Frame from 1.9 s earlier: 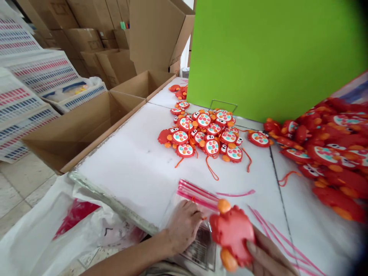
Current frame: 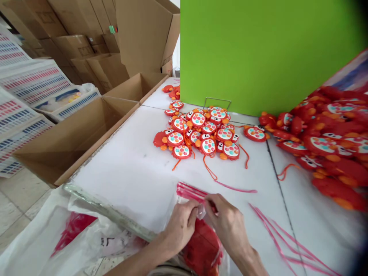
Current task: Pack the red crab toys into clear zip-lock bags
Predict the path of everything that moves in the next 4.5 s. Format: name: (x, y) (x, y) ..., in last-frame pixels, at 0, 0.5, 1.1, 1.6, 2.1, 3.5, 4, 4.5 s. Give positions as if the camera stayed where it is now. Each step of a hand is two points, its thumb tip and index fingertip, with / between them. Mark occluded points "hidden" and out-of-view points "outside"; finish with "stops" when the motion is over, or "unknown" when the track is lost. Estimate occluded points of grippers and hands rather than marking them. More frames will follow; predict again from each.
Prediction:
red crab toy: (202, 248) (202, 243) (204, 245) (136, 147) hidden hidden hidden hidden
red crab toy: (208, 145) (208, 145) (208, 145) (208, 145) (214, 143) (224, 212) (231, 230) (228, 216)
clear plastic bag: (199, 242) (200, 239) (199, 243) (131, 148) hidden hidden hidden hidden
pink seal strip: (202, 205) (281, 235) hidden hidden hidden hidden hidden hidden
left hand: (198, 207)/(204, 214) (190, 204)/(190, 208) (183, 206)/(183, 210) (114, 158)/(109, 155) (201, 206)/(201, 210) (202, 238)/(202, 239) (201, 223)/(202, 221) (204, 226)/(205, 225)
right hand: (210, 201)/(208, 205) (298, 259)/(293, 253) (226, 222)/(224, 228) (229, 175)/(226, 168) (212, 149)/(214, 141) (230, 214)/(229, 205) (241, 235)/(241, 217) (241, 227)/(234, 211)

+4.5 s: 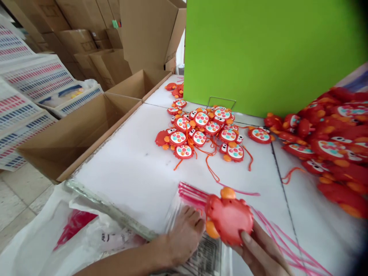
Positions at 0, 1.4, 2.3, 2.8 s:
red crab toy: (229, 219) (203, 251) stops
pink seal strip: hidden (206, 207) (287, 246) hidden
left hand: (205, 227)/(205, 226) (199, 203)/(196, 210) (193, 208)/(192, 213) (192, 211)/(191, 214)
right hand: (243, 231)/(236, 213) (212, 221)/(210, 232) (316, 272)/(314, 270) (223, 227)/(223, 227)

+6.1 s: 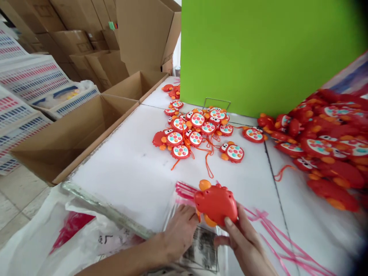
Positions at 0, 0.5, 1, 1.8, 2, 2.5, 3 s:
red crab toy: (217, 204) (213, 219) (210, 229) (202, 254) (200, 256) (203, 250) (204, 247)
clear plastic bag: (199, 240) (199, 244) (200, 243) (198, 247) (196, 248) (200, 242) (200, 240)
pink seal strip: hidden hidden hidden hidden (196, 205) (261, 229) hidden
left hand: (198, 224)/(204, 222) (188, 214)/(189, 218) (190, 207)/(190, 214) (197, 212)/(200, 221) (198, 213)/(197, 225) (191, 209)/(192, 216) (193, 210)/(191, 214)
right hand: (227, 215)/(224, 198) (224, 228)/(223, 207) (225, 229)/(216, 211) (203, 212)/(200, 218) (200, 210)/(196, 216) (288, 236)/(286, 240) (244, 231)/(242, 225)

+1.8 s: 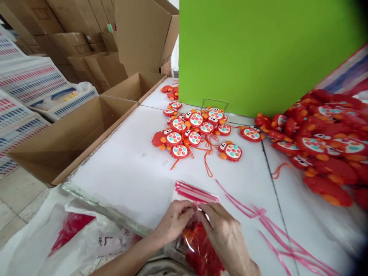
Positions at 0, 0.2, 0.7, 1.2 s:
pink seal strip: hidden (196, 203) (259, 225) hidden
left hand: (197, 210)/(199, 218) (197, 210)/(196, 222) (190, 207)/(192, 213) (192, 208)/(191, 212)
right hand: (202, 210)/(200, 216) (199, 208)/(196, 213) (285, 231)/(283, 235) (243, 227)/(241, 222)

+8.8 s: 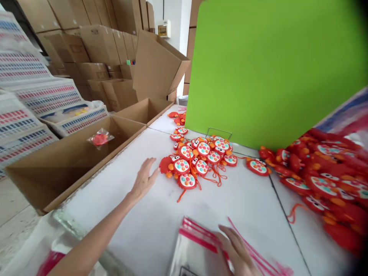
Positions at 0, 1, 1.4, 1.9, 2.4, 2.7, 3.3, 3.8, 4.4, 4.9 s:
red crab toy: (187, 181) (209, 192) (240, 235) outside outside (238, 268) (222, 262) (231, 270) outside outside
red crab toy: (182, 166) (198, 178) (206, 205) stops
clear plastic bag: (197, 255) (197, 255) (197, 255) (197, 255) (197, 255) outside outside outside outside outside
left hand: (158, 170)/(157, 161) (200, 202)/(200, 187) (209, 269)/(214, 253) (210, 271)/(214, 265) (208, 267)/(211, 275) outside outside (196, 250)/(195, 261) (208, 263)/(208, 270) (207, 247)/(204, 255)
right hand: (219, 250)/(215, 235) (215, 201)/(206, 185) (243, 239)/(239, 222) outside outside outside/(246, 254) (234, 268)/(227, 247) outside/(241, 250) outside outside

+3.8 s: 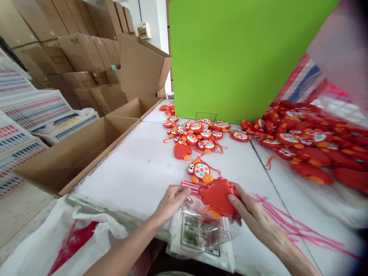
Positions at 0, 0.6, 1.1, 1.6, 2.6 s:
red crab toy: (219, 196) (211, 237) (205, 225) (203, 218) (210, 218)
clear plastic bag: (202, 227) (206, 238) (203, 226) (200, 222) (206, 221)
pink seal strip: hidden hidden hidden (197, 191) (252, 202)
left hand: (191, 188)/(192, 199) (200, 192)/(202, 199) (198, 182)/(198, 191) (195, 190)/(198, 196) (195, 192)/(196, 195)
right hand: (230, 195)/(226, 185) (217, 214)/(206, 209) (208, 209)/(205, 210) (199, 193)/(196, 191) (268, 217)/(265, 212)

